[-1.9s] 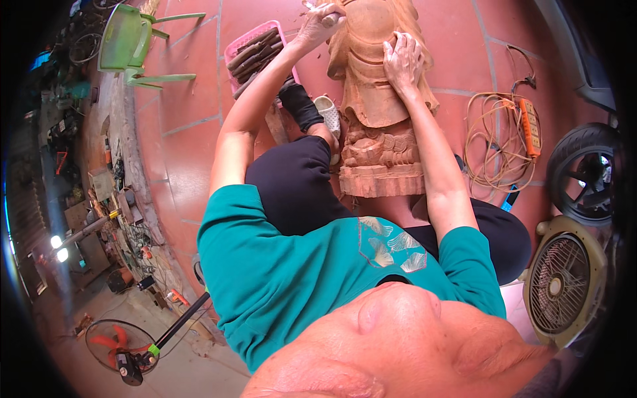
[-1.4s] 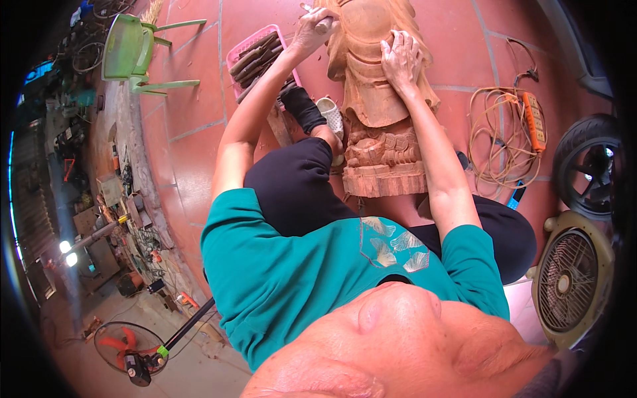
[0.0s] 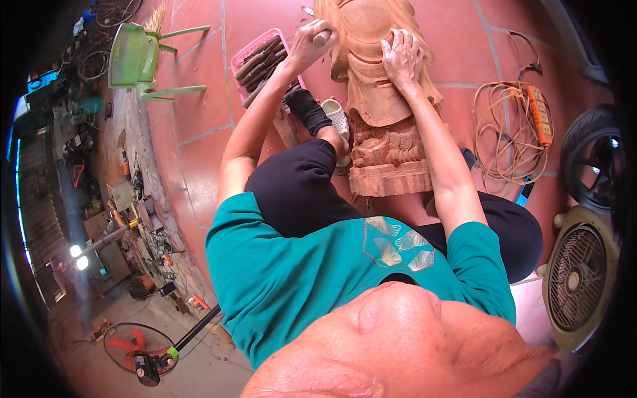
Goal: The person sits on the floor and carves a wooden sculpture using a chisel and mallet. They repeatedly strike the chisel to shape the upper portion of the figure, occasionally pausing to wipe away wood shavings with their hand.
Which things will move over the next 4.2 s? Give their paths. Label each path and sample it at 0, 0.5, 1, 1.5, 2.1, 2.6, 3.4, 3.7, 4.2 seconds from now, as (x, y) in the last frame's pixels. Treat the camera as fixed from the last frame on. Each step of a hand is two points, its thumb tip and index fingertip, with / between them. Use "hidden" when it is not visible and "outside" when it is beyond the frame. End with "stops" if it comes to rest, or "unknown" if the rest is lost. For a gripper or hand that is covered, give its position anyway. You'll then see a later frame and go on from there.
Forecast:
wood-handled carving chisel: (321, 38) (322, 38) (324, 42) (322, 43) (319, 33) (319, 36) (324, 43) (317, 30) (312, 25)
left hand: (334, 37)/(335, 33) (335, 33)/(335, 28) (335, 36)/(335, 30) (335, 38)/(334, 33) (331, 30)/(332, 24) (333, 34)/(332, 29) (334, 35)/(334, 31) (329, 29)/(328, 27) (329, 23)/(328, 20)

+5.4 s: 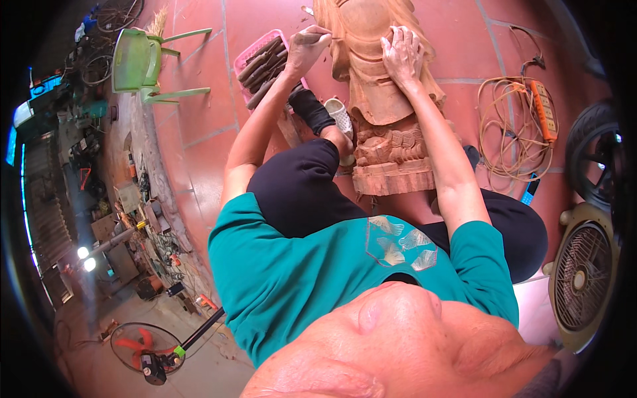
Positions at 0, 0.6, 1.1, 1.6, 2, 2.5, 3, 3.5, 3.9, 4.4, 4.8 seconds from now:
wood-handled carving chisel: (312, 38) (307, 32) (312, 33) (303, 10) (308, 20) (310, 13) (307, 12) (305, 15) (314, 37) stops
left hand: (331, 38)/(332, 36) (325, 29)/(324, 29) (329, 34)/(329, 28) (314, 1)/(316, 3) (318, 10)/(319, 11) (319, 4)/(320, 5) (319, 5)/(319, 4) (316, 6)/(318, 6) (327, 27)/(329, 27) (331, 33)/(332, 30) (329, 27)/(329, 27)

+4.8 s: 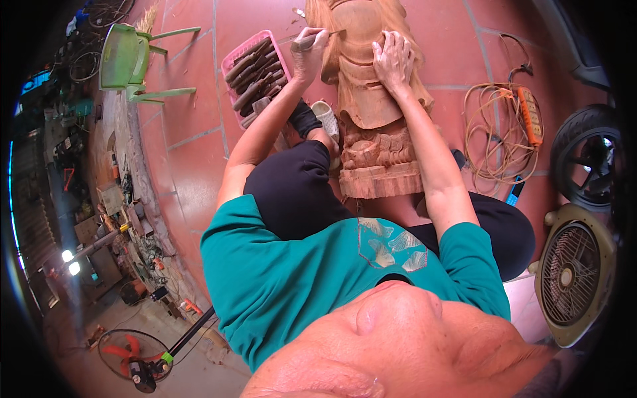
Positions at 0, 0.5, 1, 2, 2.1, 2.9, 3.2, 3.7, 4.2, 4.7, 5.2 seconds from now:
wood-handled carving chisel: (313, 40) (320, 45) (323, 45) (319, 46) (318, 44) (326, 47) (322, 46) (314, 43) (307, 51) (306, 51) (321, 56)
left hand: (324, 32)/(324, 32) (333, 42)/(331, 40) (338, 42)/(337, 43) (334, 38)/(337, 42) (333, 36)/(336, 40) (341, 39)/(342, 44) (336, 37)/(335, 41) (324, 32)/(331, 38) (313, 40)/(321, 42) (317, 41)/(322, 42) (340, 51)/(338, 48)
right hand: (373, 44)/(384, 32) (373, 44)/(385, 32) (373, 44)/(385, 32) (376, 44)/(384, 32) (376, 44)/(384, 32) (378, 44)/(384, 32) (379, 45)/(385, 32) (379, 44)/(384, 32) (385, 50)/(368, 45) (370, 50)/(371, 43) (397, 47)/(401, 37)

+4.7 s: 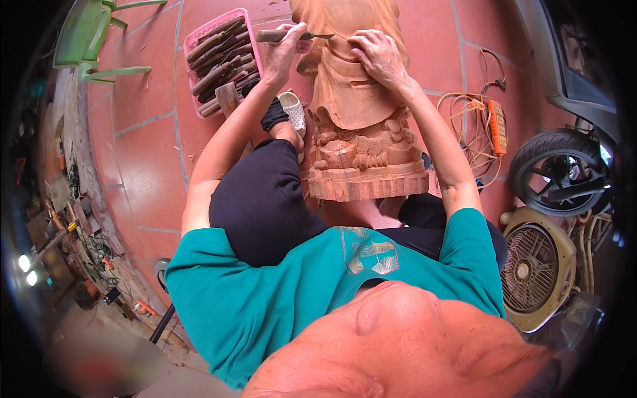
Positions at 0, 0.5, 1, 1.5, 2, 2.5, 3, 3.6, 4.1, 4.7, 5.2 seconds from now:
wood-handled carving chisel: (287, 36) (303, 44) (298, 49) (299, 47) (298, 49) (302, 47) (341, 66) (426, 59) (417, 56) (418, 48) (414, 44)
left hand: (303, 27)/(306, 29) (326, 42)/(323, 38) (320, 42)/(318, 44) (319, 39)/(316, 40) (317, 42)/(315, 41) (322, 41)/(318, 46) (348, 81)/(333, 56) (333, 93)/(328, 87) stops
right hand: (356, 45)/(357, 38) (381, 46)/(387, 37) (369, 46)/(380, 29) (369, 46)/(381, 29) unknown

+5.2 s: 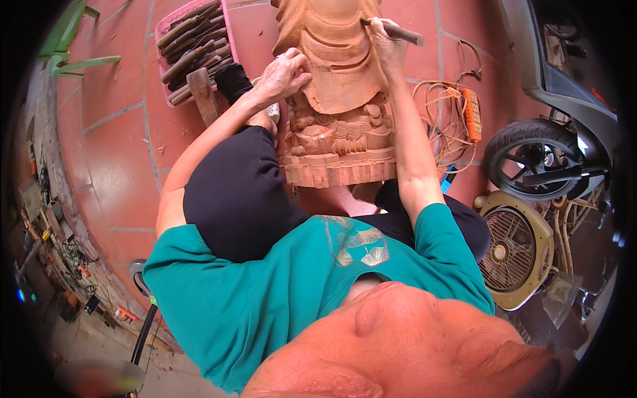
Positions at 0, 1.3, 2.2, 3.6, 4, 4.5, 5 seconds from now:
right hand: (374, 19)/(370, 21) (372, 33)/(367, 31) (373, 31)/(366, 30) (376, 29)/(369, 27) (374, 26)/(368, 24) (372, 28)/(366, 27) (370, 30)/(366, 29)

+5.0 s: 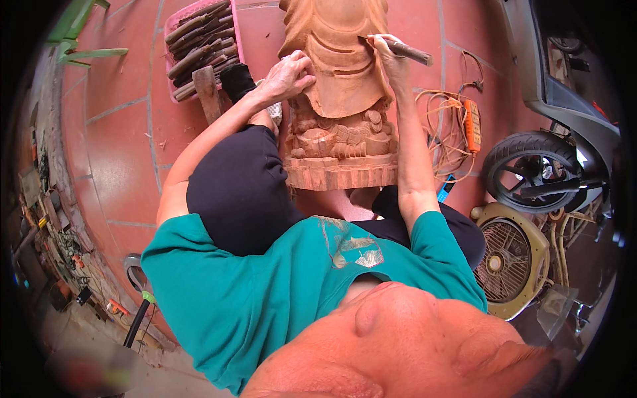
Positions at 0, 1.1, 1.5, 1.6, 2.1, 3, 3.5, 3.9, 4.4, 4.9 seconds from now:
wood-handled carving chisel: (400, 49) (397, 48) (400, 43) (398, 44) (398, 45) (394, 52) (390, 51) (392, 50) (387, 51) (390, 45)

